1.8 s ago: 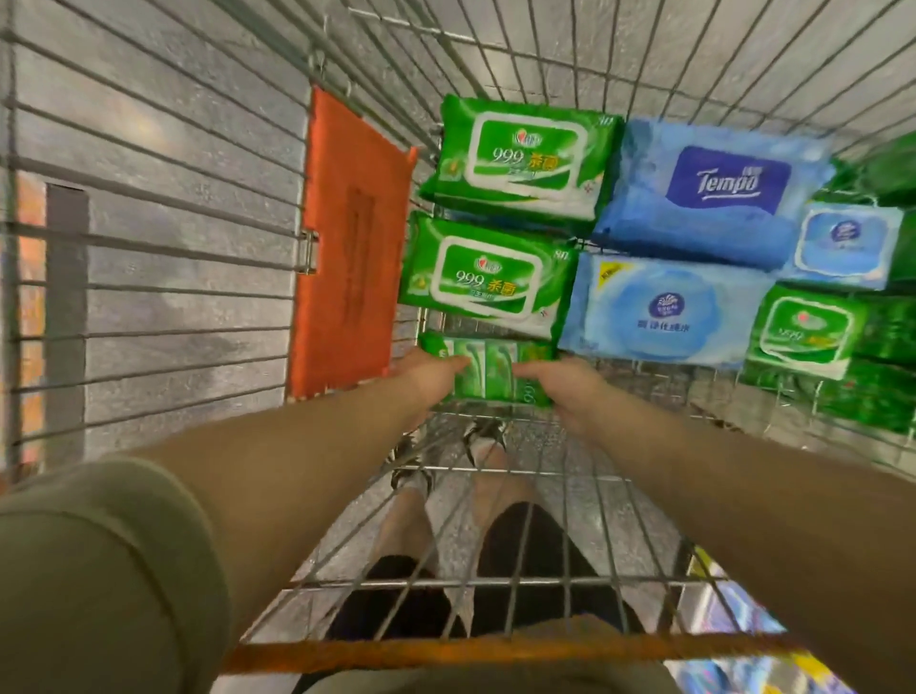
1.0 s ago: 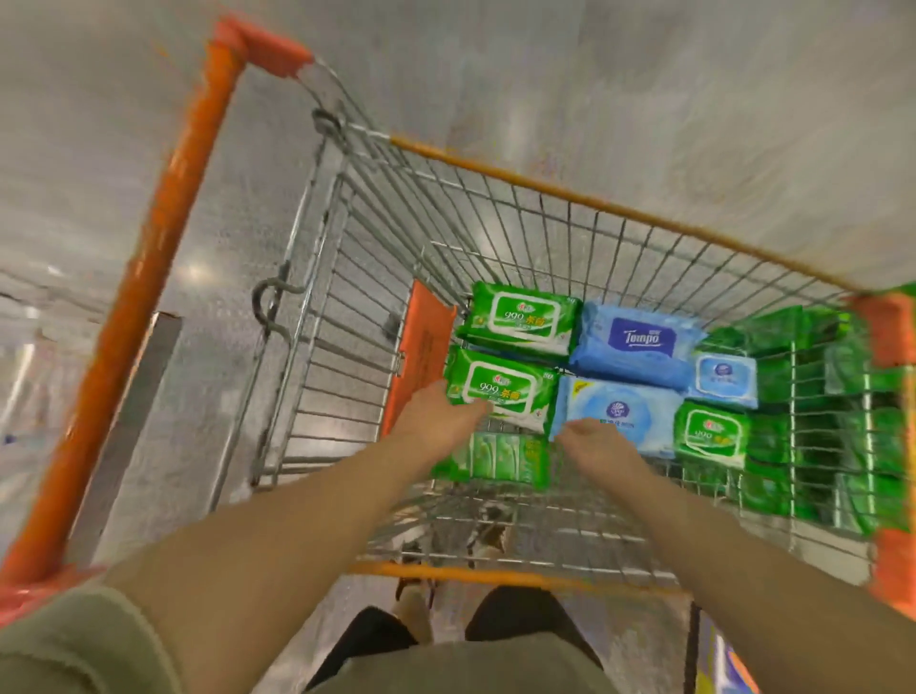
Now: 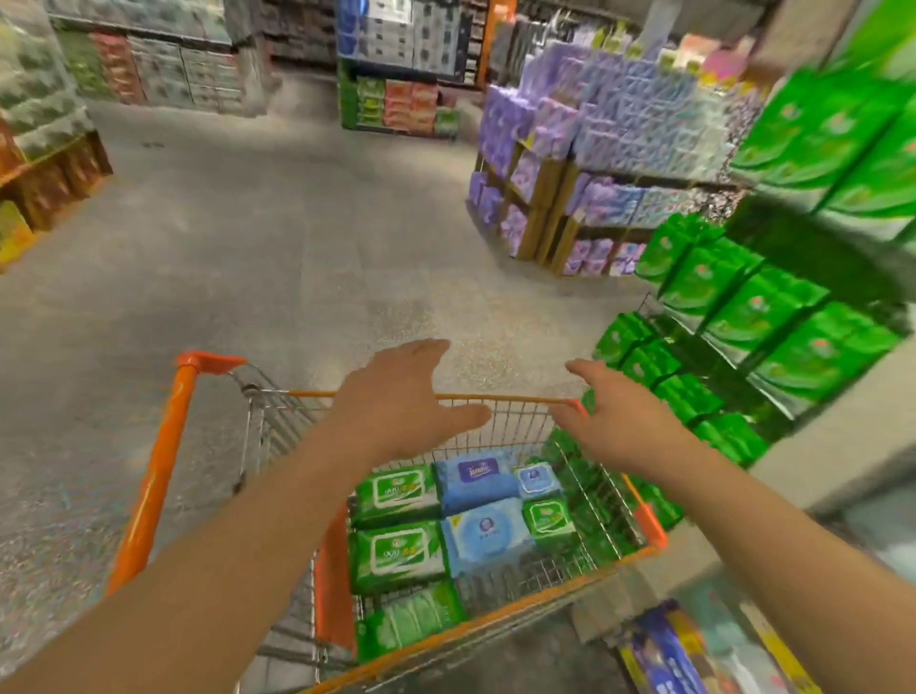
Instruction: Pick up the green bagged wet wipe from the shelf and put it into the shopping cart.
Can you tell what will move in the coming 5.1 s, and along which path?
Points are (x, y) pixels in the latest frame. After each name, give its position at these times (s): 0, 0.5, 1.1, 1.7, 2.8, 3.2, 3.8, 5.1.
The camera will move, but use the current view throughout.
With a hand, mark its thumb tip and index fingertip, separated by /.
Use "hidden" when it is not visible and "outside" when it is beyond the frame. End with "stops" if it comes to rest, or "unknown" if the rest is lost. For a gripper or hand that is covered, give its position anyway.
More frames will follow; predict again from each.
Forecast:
left hand: (490, 409)/(447, 332) (813, 493)/(749, 374) outside outside outside outside outside outside
right hand: (548, 403)/(565, 358) (897, 499)/(915, 437) outside outside outside outside outside outside

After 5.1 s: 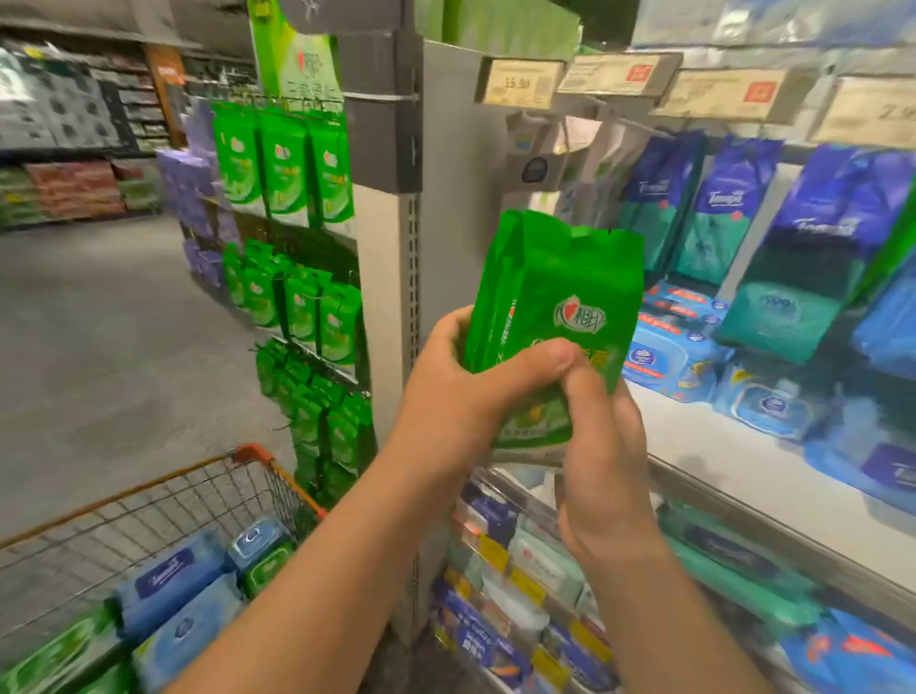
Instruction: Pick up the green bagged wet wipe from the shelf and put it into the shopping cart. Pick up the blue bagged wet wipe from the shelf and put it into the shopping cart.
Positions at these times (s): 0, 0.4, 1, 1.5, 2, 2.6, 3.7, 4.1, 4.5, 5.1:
green 999 wet wipe bags: (555, 329) (242, 374) outside (80, 599) (184, 656) (221, 691) stops
left hand: (567, 362)/(513, 319) (268, 371)/(262, 367) outside (25, 592)/(54, 624) (167, 677)/(175, 680) outside (98, 574)/(60, 585) outside (4, 484)/outside (328, 450)/(302, 370)
right hand: (559, 351)/(541, 332) (324, 412)/(326, 403) (42, 493)/(63, 492) (107, 582)/(123, 595) (185, 644)/(195, 646) (215, 682)/(242, 677) (158, 550)/(175, 537) (103, 499)/(134, 461) (108, 459)/(150, 405) (406, 429)/(436, 377)

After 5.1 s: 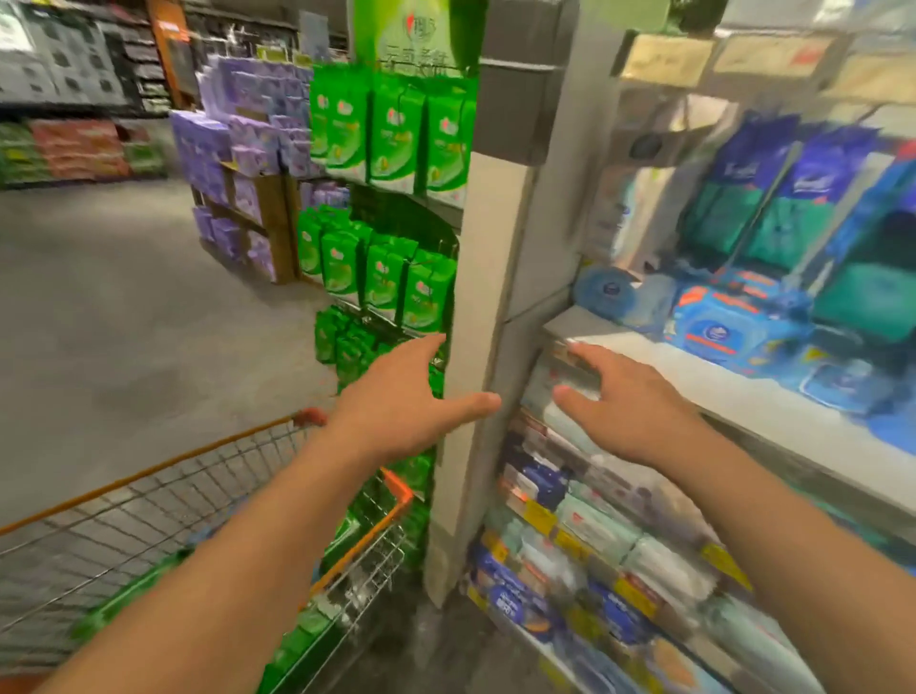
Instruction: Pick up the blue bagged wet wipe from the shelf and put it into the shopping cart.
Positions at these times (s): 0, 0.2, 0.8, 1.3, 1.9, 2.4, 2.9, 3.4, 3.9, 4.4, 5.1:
blue and teal Tempo wet wipe bags: (880, 258) (880, 258) (880, 258) (880, 258) outside outside outside outside outside (620, 397) (50, 486)
left hand: (510, 400)/(454, 328) (651, 418)/(592, 339) (896, 430)/(795, 344) (808, 344)/(769, 295) (904, 255)/(854, 257) outside/(886, 262) outside/(910, 248) outside outside/(907, 368) (655, 471)/(567, 420) (57, 529)/(90, 480)
right hand: (562, 386)/(576, 341) (703, 405)/(716, 361) outside (872, 363)/outside (911, 266)/(898, 281) outside/(901, 271) outside outside outside (715, 489)/(612, 453) (125, 522)/(184, 475)

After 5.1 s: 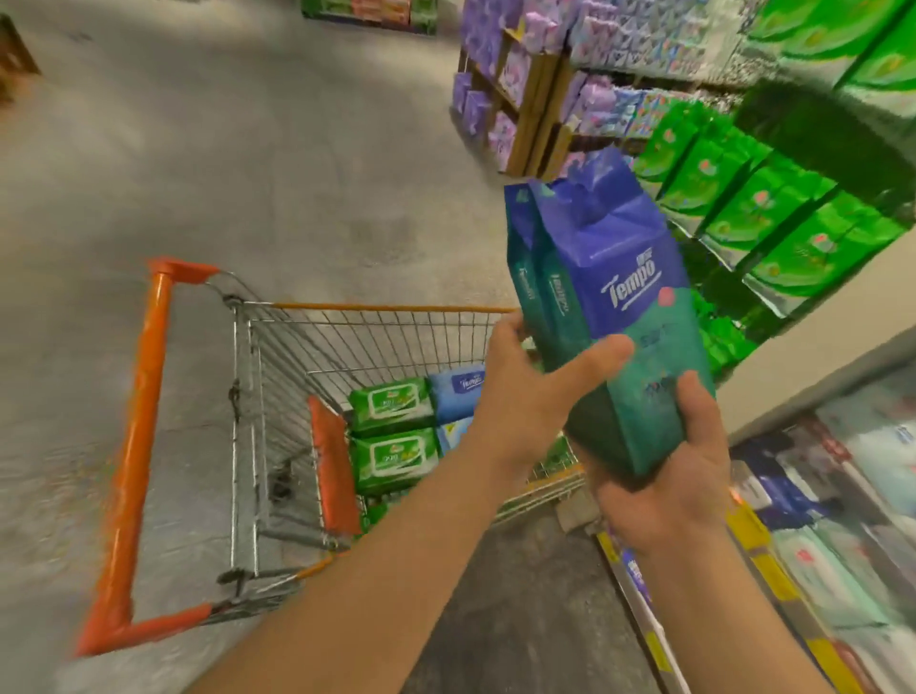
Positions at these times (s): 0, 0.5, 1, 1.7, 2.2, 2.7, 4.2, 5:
blue and teal Tempo wet wipe bags: (613, 315) (456, 402) (437, 449) (413, 486) (411, 476) (421, 447) hidden hidden
left hand: (631, 357)/(563, 316) (390, 367)/(402, 383) (415, 461)/(410, 458) (397, 486)/(388, 489) (380, 467)/(362, 480) (407, 371)/(364, 362) outside/(870, 296) outside
right hand: (682, 377)/(622, 345) (504, 406)/(489, 411) (449, 446)/(446, 447) (419, 483)/(424, 486) (444, 456)/(450, 466) (447, 373)/(453, 368) outside outside

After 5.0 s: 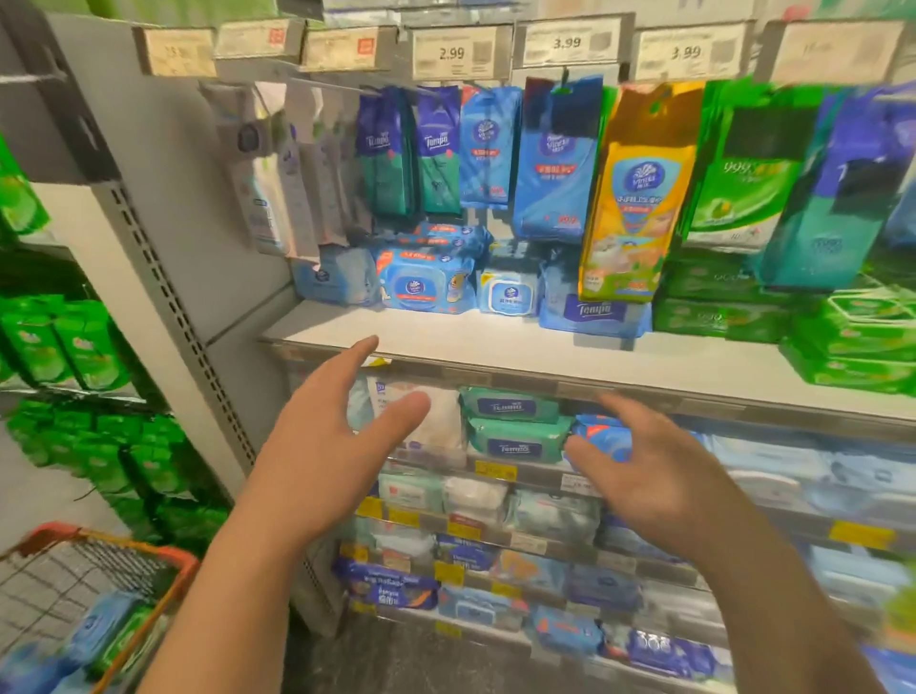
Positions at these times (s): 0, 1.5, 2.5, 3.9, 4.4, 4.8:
blue Vinda wet wipe bags: (558, 162) (585, 181) (582, 188) (496, 217) (175, 374) outside
left hand: (416, 397)/(376, 323) (551, 162)/(546, 156) (564, 162)/(547, 153) (516, 230)/(441, 187) (98, 407)/(55, 382) outside
right hand: (564, 435)/(593, 391) (532, 195)/(544, 162) (533, 172)/(555, 159) unknown

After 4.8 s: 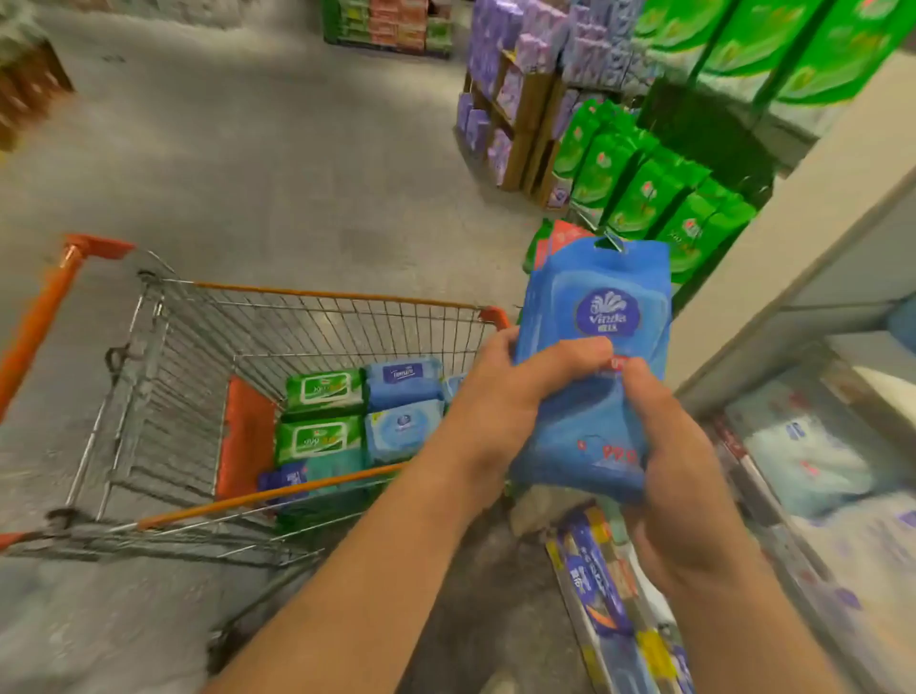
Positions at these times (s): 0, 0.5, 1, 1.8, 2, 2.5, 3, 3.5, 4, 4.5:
blue Vinda wet wipe bags: (591, 365) (474, 282) (502, 306) (472, 443) (473, 455) (477, 455) (476, 455) (476, 455) (476, 455) hidden
left hand: (617, 364)/(597, 347) (484, 267)/(473, 281) (447, 269)/(454, 293) (470, 448)/(472, 443) (477, 453)/(472, 458) (471, 451)/(454, 462) (469, 403)/(429, 397) (474, 316)/(429, 281) (502, 304)/(482, 239) (805, 460)/(792, 321)

